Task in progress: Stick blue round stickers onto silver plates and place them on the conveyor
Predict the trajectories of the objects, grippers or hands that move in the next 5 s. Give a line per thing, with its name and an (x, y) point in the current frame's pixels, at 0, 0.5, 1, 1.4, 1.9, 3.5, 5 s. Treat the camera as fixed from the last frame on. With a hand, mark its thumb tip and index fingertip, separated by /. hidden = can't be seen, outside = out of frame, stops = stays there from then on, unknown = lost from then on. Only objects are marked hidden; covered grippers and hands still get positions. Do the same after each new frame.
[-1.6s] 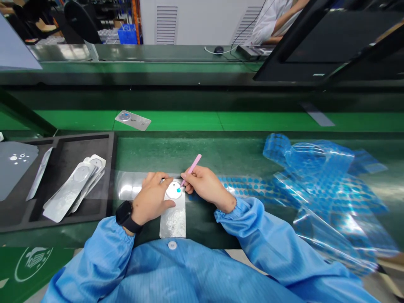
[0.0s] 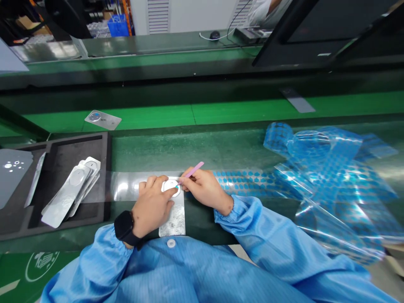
pink tweezers: (191, 173) (190, 176) (193, 181) (192, 179) (193, 184) (218, 145) (207, 179)
silver plate: (172, 208) (172, 207) (172, 210) (172, 209) (172, 209) (103, 115) (103, 115)
silver plate: (65, 197) (65, 197) (65, 197) (65, 197) (65, 197) hidden (42, 195)
right hand: (179, 178)/(180, 182) (179, 180)/(179, 184) (181, 183)/(180, 188) (180, 182)/(179, 186) (181, 185)/(179, 189) (204, 148)/(198, 153) (190, 184)/(196, 190)

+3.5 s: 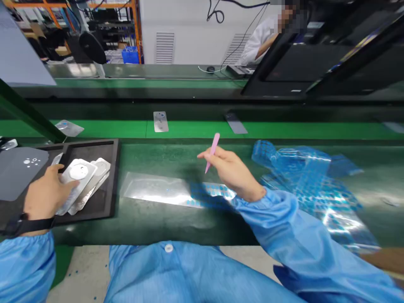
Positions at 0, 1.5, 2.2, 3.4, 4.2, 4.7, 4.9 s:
pink tweezers: (212, 152) (203, 183) (197, 172) (196, 177) (201, 184) stops
silver plate: hidden (148, 197) (181, 213) stops
right hand: (201, 154)/(196, 159) (189, 187)/(194, 192) (185, 178)/(187, 184) (186, 182)/(187, 187) (189, 186)/(189, 192) (188, 189)/(186, 194) (187, 188)/(185, 194)

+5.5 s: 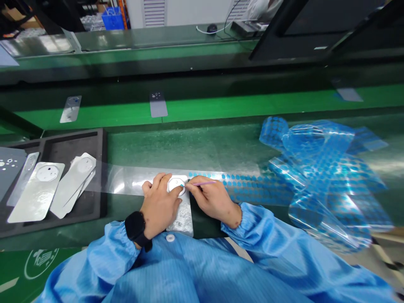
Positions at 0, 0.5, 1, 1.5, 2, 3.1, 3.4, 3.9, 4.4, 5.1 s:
pink tweezers: (199, 183) (178, 167) (188, 92) (219, 155) (212, 163) (213, 165) (206, 157) (205, 156) (206, 156) (185, 163)
silver plate: (180, 206) (178, 211) (166, 90) (94, 115) stops
silver plate: (158, 104) (158, 104) (142, 101) (131, 98) (120, 100) (155, 146) (167, 199) (175, 204) stops
left hand: (177, 198)/(180, 189) (178, 193)/(173, 183) (148, 114)/(137, 104) (143, 111)/(138, 103) (125, 106)/(116, 101) (138, 148)/(143, 144) (159, 204)/(161, 194) (167, 194)/(166, 182) (173, 199)/(172, 185) (174, 201)/(169, 197)
right hand: (189, 184)/(187, 189) (179, 180)/(179, 176) (180, 107)/(182, 108) (204, 166)/(204, 165) (203, 160)/(197, 170) (196, 167)/(199, 172) (194, 159)/(196, 162) (193, 161)/(197, 164) (193, 160)/(197, 167) (176, 168)/(179, 175)

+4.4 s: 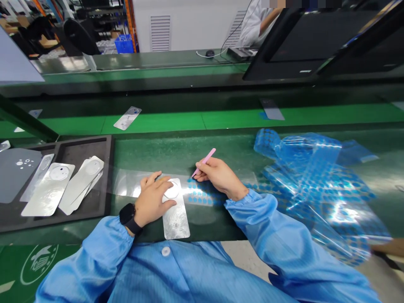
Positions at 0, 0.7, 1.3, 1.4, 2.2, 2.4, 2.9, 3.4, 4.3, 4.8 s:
pink tweezers: (204, 162) (185, 168) (185, 168) (185, 169) (189, 177) (191, 180) (177, 173) (175, 95) (213, 159) (204, 172)
silver plate: (175, 208) (172, 208) (173, 208) (173, 208) (174, 207) (174, 207) (168, 209) (154, 125) (121, 120) (121, 120)
silver plate: (81, 183) (81, 183) (81, 183) (81, 183) (81, 183) (81, 183) (81, 183) (81, 183) (127, 194) (150, 199)
left hand: (173, 203)/(172, 189) (174, 204)/(169, 199) (174, 203)/(172, 196) (173, 203)/(174, 195) (173, 201)/(177, 194) (173, 201)/(176, 194) (176, 209)/(170, 190) (68, 175)/(64, 170) unknown
right hand: (192, 165)/(196, 172) (176, 172)/(179, 179) (176, 174)/(178, 179) (176, 174)/(178, 179) (179, 181)/(179, 185) (180, 184)/(179, 188) (182, 179)/(179, 183) (166, 110)/(169, 108) (202, 160)/(198, 165) (192, 176)/(195, 180)

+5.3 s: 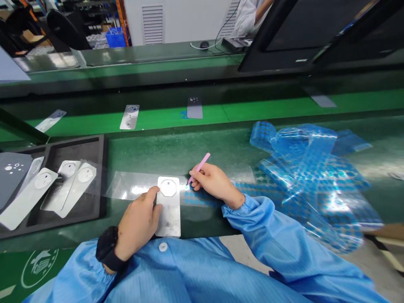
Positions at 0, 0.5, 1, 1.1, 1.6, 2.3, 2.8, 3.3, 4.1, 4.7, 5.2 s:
pink tweezers: (199, 168) (198, 167) (186, 168) (185, 168) (185, 170) (187, 176) (190, 182) (186, 165) (188, 106) (203, 174) (200, 175)
silver plate: (168, 206) (170, 208) (171, 207) (171, 207) (171, 207) (170, 206) (170, 207) (171, 207) (157, 102) stops
silver plate: (194, 107) (194, 107) (194, 107) (194, 107) (194, 107) (194, 107) (194, 107) (194, 107) (138, 105) (130, 114) (161, 207)
left hand: (156, 205)/(160, 191) (172, 202)/(170, 188) (173, 202)/(170, 190) (173, 202)/(171, 190) (173, 202)/(173, 194) (172, 201)/(175, 193) (172, 200)/(175, 193) (171, 199)/(170, 187) (146, 118)/(136, 110) (114, 123)/(119, 118) (152, 206)/(146, 206)
right hand: (188, 173)/(191, 177) (182, 169)/(189, 177) (176, 173)/(178, 180) (176, 173)/(178, 181) (176, 174)/(178, 180) (178, 180)/(177, 185) (179, 184)/(177, 188) (186, 173)/(182, 178) (178, 118)/(181, 118) (191, 179)/(192, 183) (190, 180)/(191, 183)

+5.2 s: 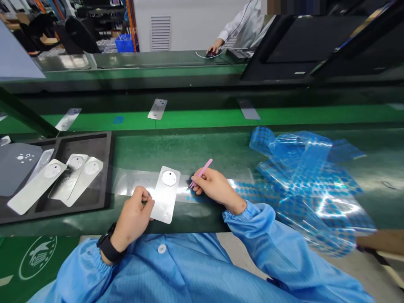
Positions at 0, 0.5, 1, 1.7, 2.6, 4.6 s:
pink tweezers: (201, 173) (200, 173) (184, 165) (184, 165) (187, 170) (192, 98)
silver plate: (165, 194) (169, 200) (170, 202) (170, 203) (170, 204) (151, 119)
silver plate: (248, 109) (248, 109) (248, 109) (248, 109) (248, 109) (184, 105)
left hand: (154, 200)/(148, 200) (169, 195)/(167, 183) (173, 202)/(170, 188) (173, 202)/(172, 191) (173, 201)/(176, 188) (153, 174)/(149, 168)
right hand: (192, 178)/(192, 181) (188, 177)/(193, 183) (175, 169)/(177, 175) (175, 171)/(177, 175) (177, 175)/(178, 179) (188, 112)/(186, 115)

